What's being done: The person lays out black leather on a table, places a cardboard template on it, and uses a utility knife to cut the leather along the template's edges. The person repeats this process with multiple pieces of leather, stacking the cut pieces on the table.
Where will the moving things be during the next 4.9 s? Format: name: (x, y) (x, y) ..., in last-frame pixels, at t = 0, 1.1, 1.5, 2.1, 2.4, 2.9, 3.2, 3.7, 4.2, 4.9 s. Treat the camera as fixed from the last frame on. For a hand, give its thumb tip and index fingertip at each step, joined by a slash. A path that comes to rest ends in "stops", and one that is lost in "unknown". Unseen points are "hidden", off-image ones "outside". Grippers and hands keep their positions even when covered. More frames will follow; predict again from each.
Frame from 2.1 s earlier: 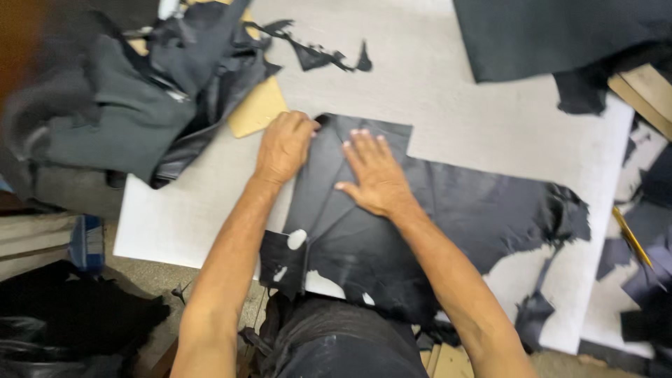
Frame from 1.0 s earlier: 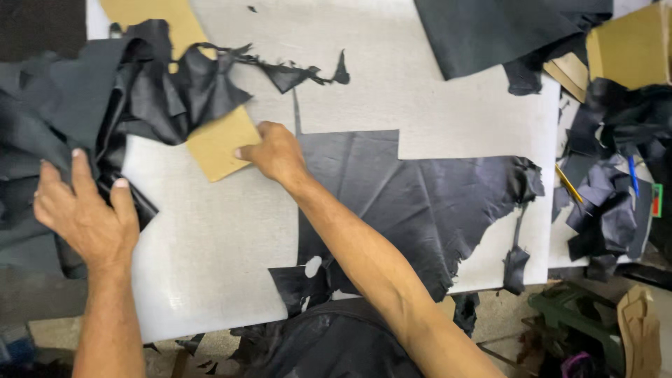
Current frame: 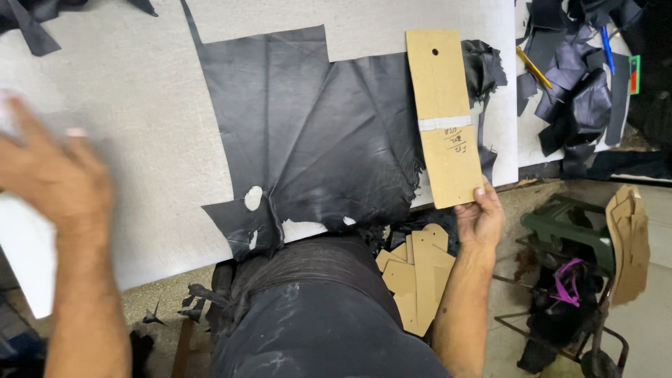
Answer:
cardboard template with white tape band: (444, 120) (473, 47) (309, 134) (350, 145) (369, 152) (543, 106) (501, 110) (511, 111) (530, 91) (518, 97)
right hand: (482, 188)/(479, 171) (477, 137)/(483, 121) (373, 181)/(368, 166) (403, 194)/(401, 173) (427, 200)/(424, 179) (527, 194)/(545, 176) (497, 191)/(508, 174) (504, 189)/(514, 173) (522, 174)/(530, 157) (517, 178)/(525, 158)

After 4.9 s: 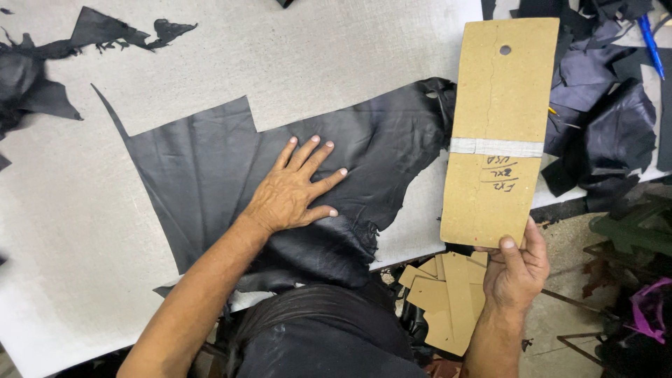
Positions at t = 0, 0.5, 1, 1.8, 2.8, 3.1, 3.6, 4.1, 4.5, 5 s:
cardboard template with white tape band: (498, 142) (476, 153) (468, 156) (263, 165) (255, 165) stops
left hand: (337, 215)/(343, 171) (355, 230)/(350, 170) (323, 163)/(319, 112) (216, 197)/(182, 165) (255, 190)/(211, 152) (263, 188)/(208, 149) (267, 187)/(214, 151) (268, 181)/(211, 147) stops
right hand: (507, 237)/(520, 210) (494, 251)/(509, 223) (491, 252)/(505, 224) (359, 145)/(348, 131) (381, 200)/(380, 189) (347, 204)/(347, 189) (352, 203)/(352, 188) (355, 196)/(353, 181) stops

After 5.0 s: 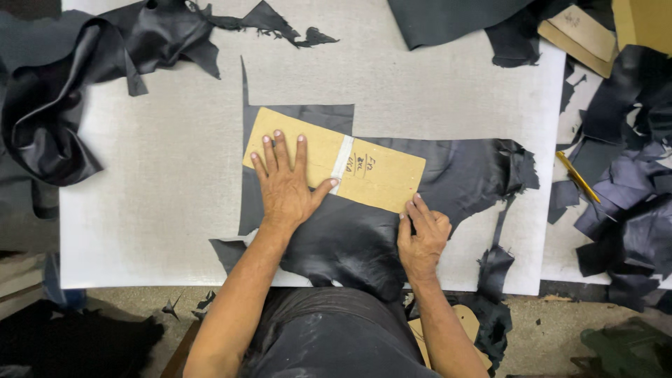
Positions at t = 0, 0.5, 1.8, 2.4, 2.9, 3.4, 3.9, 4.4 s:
flat grey-green leather piece: (457, 21) (457, 21) (457, 21) (457, 21) (457, 21) (457, 21) (318, 29) hidden
shiny black leather scrap: (652, 241) (652, 241) (652, 241) (658, 235) outside (660, 148) stops
left hand: (337, 181)/(298, 137) (334, 190)/(290, 138) (321, 189)/(279, 141) (302, 179)/(270, 131) (320, 186)/(282, 128) (333, 187)/(288, 135) (338, 191)/(291, 137) (343, 184)/(294, 129)
right hand: (404, 216)/(409, 203) (405, 219)/(414, 202) (475, 170)/(478, 159) (627, 262)/(645, 255) outside (477, 87)/(504, 50) (290, 55)/(278, 47) outside

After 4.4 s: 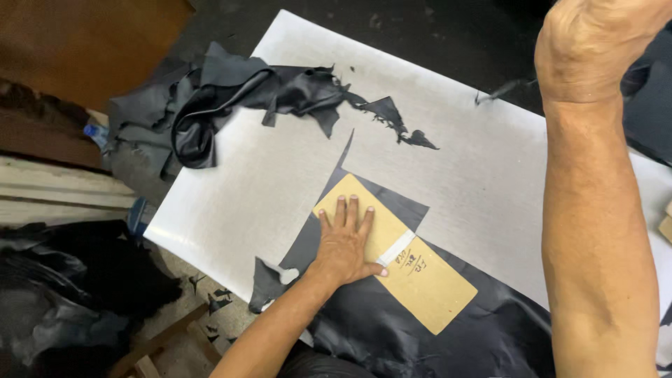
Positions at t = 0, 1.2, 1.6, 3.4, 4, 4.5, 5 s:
large white cutting board: (399, 205) (399, 205) (399, 205) (399, 205) (399, 205) (399, 205) (452, 236)
left hand: (386, 277)/(367, 206) (366, 267)/(354, 201) (368, 268)/(351, 206) (360, 237)/(354, 199) (376, 256)/(390, 231) outside outside
right hand: (523, 7)/outside outside (467, 354)/(509, 332) outside outside outside outside

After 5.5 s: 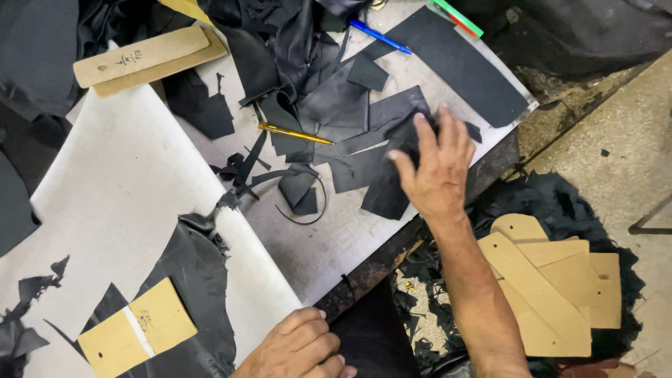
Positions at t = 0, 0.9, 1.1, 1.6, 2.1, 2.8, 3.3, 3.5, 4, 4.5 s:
bunch of dark leather offcuts: (289, 42) (289, 42) (289, 42) outside outside outside stops
pair of narrow cardboard templates: (147, 59) (147, 59) (147, 59) (147, 59) (147, 59) (147, 48) (193, 72) (231, 89) (235, 90) (234, 84)
large white cutting board: (131, 252) (115, 199) stops
left hand: (356, 368)/(338, 360) (338, 92)/(311, 53) (347, 68)/(327, 33) outside outside (176, 64)/(169, 36) (204, 93)/(198, 58) (240, 151)/(220, 110) (41, 244)/(10, 220) (78, 298)/(67, 286)
right hand: (399, 153)/(414, 126) (386, 131)/(386, 97) (389, 132)/(389, 99) (392, 134)/(391, 101) (392, 133)/(392, 100) (392, 130)/(394, 100) (395, 123)/(397, 98) (395, 109)/(401, 93) (305, 197)/(298, 182) (258, 79)/(238, 58)

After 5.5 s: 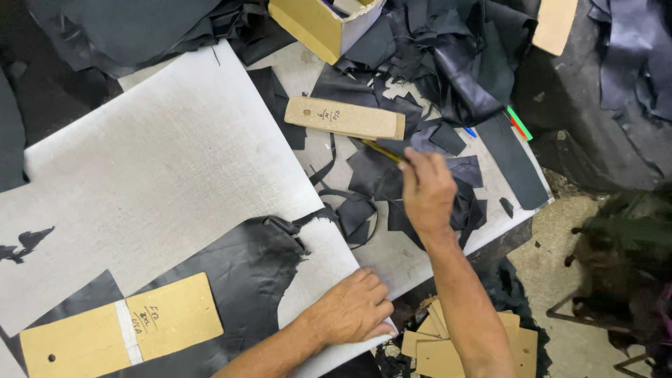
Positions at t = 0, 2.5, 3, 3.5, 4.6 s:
yellow pen: (384, 152) hidden hidden hidden (277, 241)
large white cutting board: (158, 231) (39, 343) stops
thin metal utility knife: hidden hidden outside outside (213, 350)

